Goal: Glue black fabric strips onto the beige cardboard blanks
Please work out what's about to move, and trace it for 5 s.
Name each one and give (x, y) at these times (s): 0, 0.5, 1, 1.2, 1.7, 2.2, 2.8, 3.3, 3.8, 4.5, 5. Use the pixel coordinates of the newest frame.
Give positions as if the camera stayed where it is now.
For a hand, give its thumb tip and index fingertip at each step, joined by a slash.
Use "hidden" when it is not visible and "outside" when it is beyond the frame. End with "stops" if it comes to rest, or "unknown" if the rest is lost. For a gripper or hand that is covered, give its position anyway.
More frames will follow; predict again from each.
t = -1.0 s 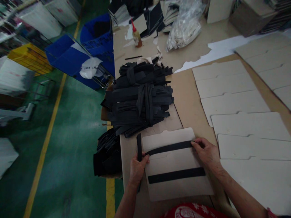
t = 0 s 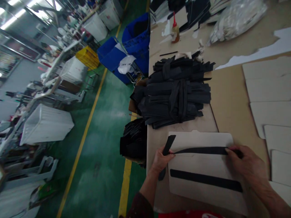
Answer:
beige cardboard blank with black strip: (204, 179) (204, 179) (204, 179) (204, 179) (204, 179) (204, 179) (204, 179) (200, 181) (202, 182) (198, 148) (191, 179)
small bunch of black fabric strips: (165, 155) (166, 150) (167, 150) (167, 150) (169, 152) (173, 158) (171, 155) (168, 178) (162, 180) (166, 145) (157, 171)
left hand: (174, 155)/(171, 154) (173, 148)/(171, 149) (173, 146)/(172, 147) (173, 146)/(172, 147) (172, 148)/(173, 146) (174, 155)/(182, 147) (171, 154)/(180, 144) (167, 184)/(168, 177) (171, 181)/(168, 176) (171, 145)/(167, 144) (165, 173)/(162, 173)
right hand: (228, 150)/(230, 150) (227, 150)/(230, 151) (227, 149)/(230, 150) (228, 149)/(230, 150) (227, 149)/(227, 148) (235, 159)/(216, 147) (242, 162)/(220, 148) (234, 193)/(238, 180) (242, 190)/(240, 192) (227, 149)/(230, 144) (225, 181)/(223, 173)

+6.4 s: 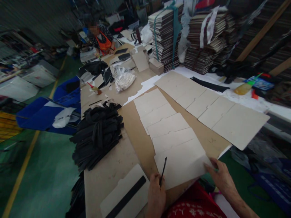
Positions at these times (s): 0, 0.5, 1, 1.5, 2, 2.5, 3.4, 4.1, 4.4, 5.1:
small bunch of black fabric strips: (161, 179) (159, 178) (165, 171) (167, 169) (165, 167) (164, 168) (170, 165) (154, 162) (156, 177) (161, 191)
beige cardboard blank: (183, 163) (181, 165) (181, 179) (181, 180) (181, 181) (181, 182) (183, 181) (188, 171) (184, 174) (180, 172)
left hand: (161, 177)/(162, 177) (161, 174)/(161, 176) (166, 159)/(170, 171) (173, 165)/(173, 170) (170, 157)/(171, 170) (169, 163)/(169, 168) (171, 162)/(173, 168) (162, 154)/(161, 162) (160, 162)/(163, 171) (166, 178)/(169, 184)
right hand: (207, 163)/(209, 160) (210, 171)/(208, 172) (208, 187)/(201, 185) (208, 188)/(199, 185) (206, 187)/(198, 185) (207, 188)/(198, 186) (205, 184)/(199, 181) (209, 172)/(209, 174) (210, 173)/(212, 172) (174, 165)/(171, 160)

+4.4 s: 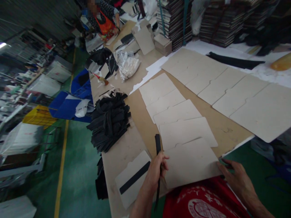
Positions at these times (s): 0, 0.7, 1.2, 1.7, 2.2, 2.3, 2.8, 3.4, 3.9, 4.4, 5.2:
small bunch of black fabric strips: (160, 163) (166, 176) (164, 172) (155, 177) (159, 171) (159, 172) (161, 171) (161, 170) (161, 169) (162, 169) (165, 170)
black fabric strip: hidden hidden (174, 169) (185, 172) (187, 163) (187, 163) (188, 161) stops
left hand: (164, 151)/(168, 159) (170, 166)/(173, 170) (173, 175)/(173, 175) (164, 177)/(162, 177) (167, 168)/(164, 170) (167, 169)/(164, 170) (167, 168)/(165, 169) (167, 167)/(167, 168) (167, 166)/(166, 167) (168, 166)/(168, 167) (168, 170)/(168, 168)
right hand: (220, 163)/(222, 163) (180, 155)/(177, 149) (183, 160)/(185, 157) (207, 172)/(209, 171) (209, 160)/(211, 161) (209, 159)/(211, 160) (210, 156)/(211, 155) (212, 155)/(212, 153) (210, 154)/(212, 153) (210, 155)/(211, 152) (209, 156)/(207, 153)

